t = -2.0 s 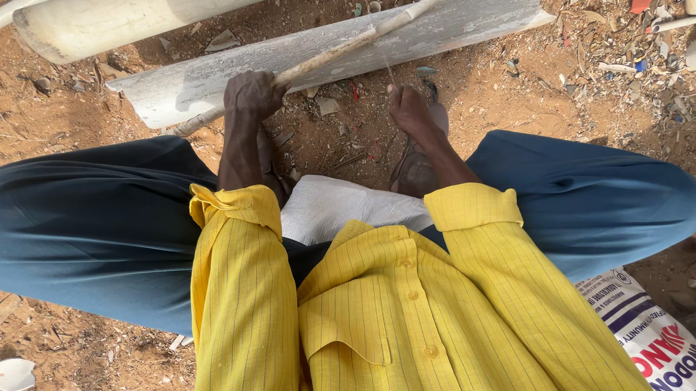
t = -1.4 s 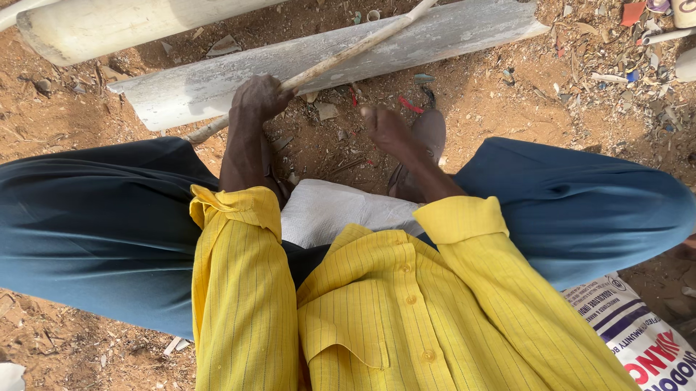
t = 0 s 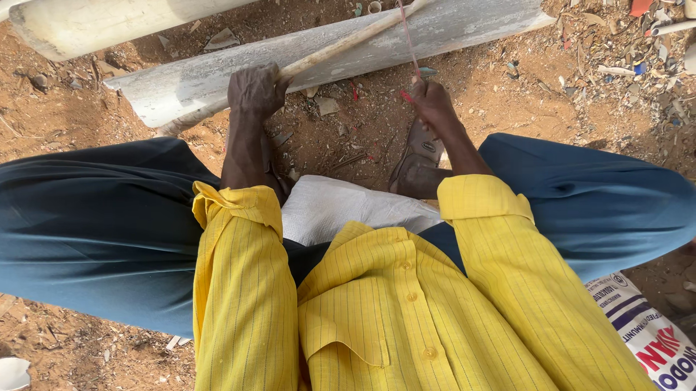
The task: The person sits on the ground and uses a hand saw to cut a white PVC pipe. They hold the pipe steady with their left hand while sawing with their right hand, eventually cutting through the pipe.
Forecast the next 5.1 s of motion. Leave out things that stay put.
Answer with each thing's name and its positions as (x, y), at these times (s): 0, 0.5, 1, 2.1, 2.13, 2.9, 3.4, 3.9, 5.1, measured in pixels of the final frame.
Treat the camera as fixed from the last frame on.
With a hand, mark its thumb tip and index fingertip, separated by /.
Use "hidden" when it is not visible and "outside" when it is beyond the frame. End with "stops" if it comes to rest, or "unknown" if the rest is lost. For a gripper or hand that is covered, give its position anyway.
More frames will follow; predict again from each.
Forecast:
red-bladed hand saw: (413, 56) (414, 50) (415, 47) (403, 49) (403, 50) (327, 98) (350, 91) (390, 60) (384, 72)
left hand: (288, 77)/(270, 88) (292, 79)/(272, 86) (292, 82)/(273, 86) (288, 87)/(281, 82) (289, 86)/(281, 84) (289, 86)/(281, 89) (288, 84)/(279, 88) (287, 88)/(274, 92) (291, 91)/(278, 99)
right hand: (416, 81)/(413, 96) (413, 81)/(411, 103) (412, 78)/(410, 101) (409, 77)/(411, 103) (407, 79)/(409, 104) (347, 114)/(359, 128) (361, 106)/(364, 119) (394, 85)/(395, 104) (389, 100)/(396, 118)

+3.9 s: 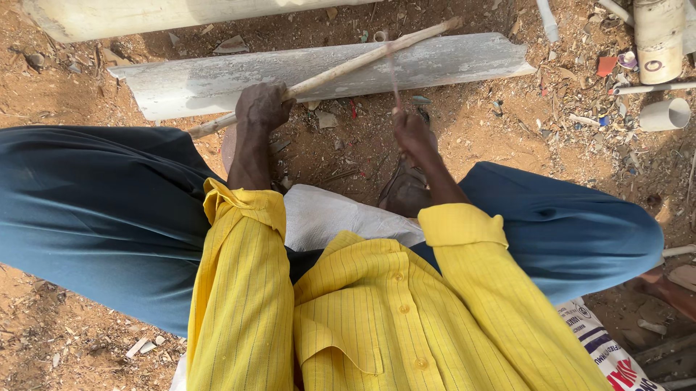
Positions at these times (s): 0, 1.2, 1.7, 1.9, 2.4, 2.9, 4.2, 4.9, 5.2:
thin white PVC pipe: (324, 77) (326, 80) (321, 75) (321, 78) (331, 73) (340, 73) (335, 76) stops
red-bladed hand saw: (395, 85) (387, 95) (339, 108) (353, 103) (329, 105) (325, 107) (337, 99) (330, 101) (412, 85)
right hand: (396, 108)/(395, 126) (390, 122)/(394, 140) (356, 138)/(365, 139) (367, 128)/(378, 130) (352, 135)/(361, 136) (350, 137)/(357, 137) (352, 130)/(364, 135) (346, 129)/(354, 138) (410, 106)/(406, 124)

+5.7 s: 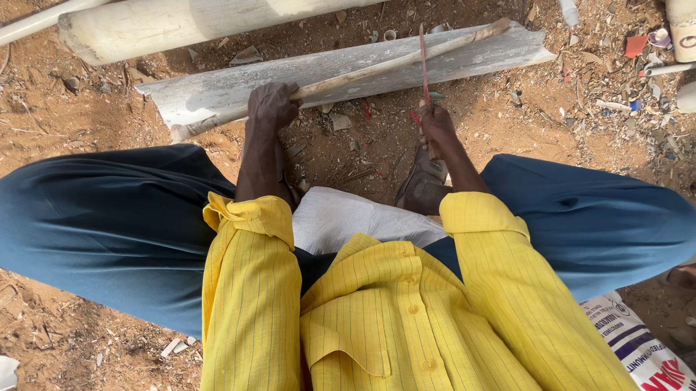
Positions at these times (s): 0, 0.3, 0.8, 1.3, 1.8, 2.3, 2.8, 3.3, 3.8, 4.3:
thin white PVC pipe: (343, 79) (344, 75) (342, 75) (340, 72) (338, 71) (334, 70) (334, 72) (328, 76) stops
red-bladed hand saw: (425, 81) (330, 103) (338, 103) (362, 103) (389, 90) (394, 83) (424, 80) (421, 78) (411, 77) (400, 80)
left hand: (297, 100)/(296, 100) (301, 97)/(296, 100) (297, 97)/(293, 88) (295, 91)/(291, 88) (296, 90)/(285, 87) (294, 89)/(281, 86) (297, 92)/(282, 88) (294, 100)/(283, 95) stops
right hand: (423, 102)/(419, 118) (355, 133)/(358, 134) (352, 134)/(359, 136) (370, 122)/(376, 132) (388, 107)/(389, 128) (395, 106)/(392, 122) (419, 103)/(416, 120) (416, 101)/(414, 120) (409, 102)/(407, 122) (403, 105)/(397, 121)

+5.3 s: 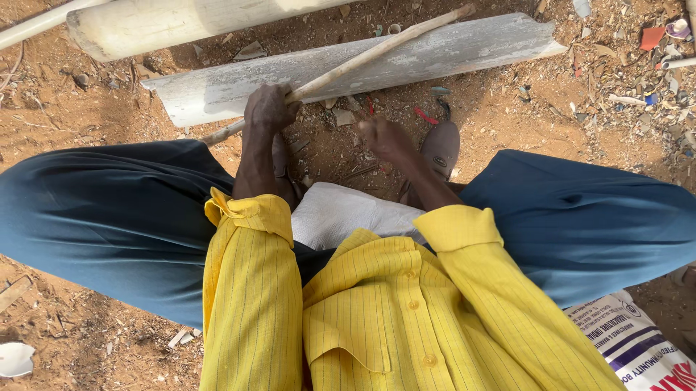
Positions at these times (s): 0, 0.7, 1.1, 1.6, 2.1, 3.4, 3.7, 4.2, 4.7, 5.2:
thin white PVC pipe: (336, 73) (330, 74) (332, 71) (337, 68) (339, 15) (301, 13) (293, 60) (326, 87) (327, 91) (323, 95)
red-bladed hand saw: (353, 104) (414, 77) (357, 105) (339, 97) (424, 57) (448, 42) (442, 53) (410, 79) (357, 102) (413, 93)
left hand: (297, 106)/(290, 103) (300, 101)/(293, 102) (303, 99)/(296, 104) (303, 99)/(294, 105) (347, 39)/(344, 59) (288, 44)/outside (294, 72)/(277, 50) (321, 101)/(305, 101) (310, 106)/(308, 103) (319, 106)/(304, 111)
right hand: (362, 121)/(369, 133) (410, 102)/(410, 121) (366, 123)/(368, 128) (357, 126)/(368, 134) (398, 92)/(403, 97) (435, 87)/(460, 69) (438, 100)/(459, 82) (395, 117)/(408, 109) (367, 136)/(374, 135) (411, 111)/(412, 119)

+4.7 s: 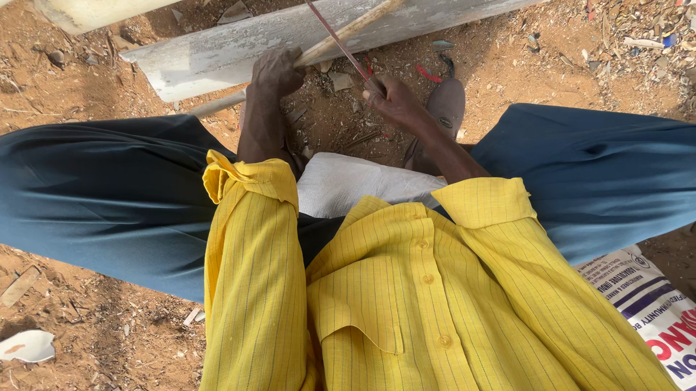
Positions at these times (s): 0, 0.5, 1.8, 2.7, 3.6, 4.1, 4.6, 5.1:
thin white PVC pipe: (318, 50) (314, 54) (312, 60) (303, 50) (297, 44) (290, 39) (286, 41) (283, 40)
red-bladed hand saw: (350, 58) (411, 44) (349, 80) (411, 44) (372, 56) (429, 31) (428, 31) (420, 33)
left hand: (301, 68)/(298, 65) (310, 67)/(295, 74) (309, 75)/(293, 80) (298, 63)/(291, 56) (294, 49)/(301, 33) (292, 43)/(300, 22) (296, 43)/(297, 23) (295, 41)/(295, 19)
right hand: (364, 94)/(371, 94) (409, 64)/(410, 73) (358, 102)/(368, 111) (413, 63)/(413, 79) (376, 75)/(385, 83) (425, 50)/(423, 66) (423, 51)/(422, 70) (419, 50)/(417, 71)

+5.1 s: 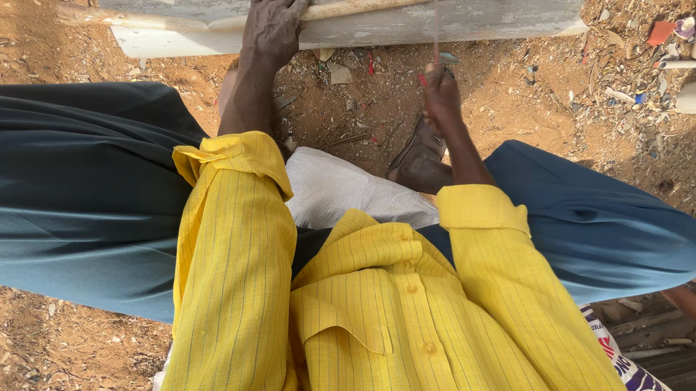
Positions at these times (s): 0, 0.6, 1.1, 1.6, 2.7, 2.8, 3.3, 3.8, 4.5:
red-bladed hand saw: (436, 48) (446, 44) (453, 44) (450, 43) (449, 47) (399, 55) (421, 54) (441, 49) (358, 67)
right hand: (431, 66)/(424, 86) (444, 66)/(433, 86) (444, 62)/(435, 87) (443, 62)/(437, 86) (443, 64)/(436, 88) (400, 78)/(395, 91) (417, 75)/(412, 85) (439, 66)/(428, 90) (363, 89)/(369, 101)

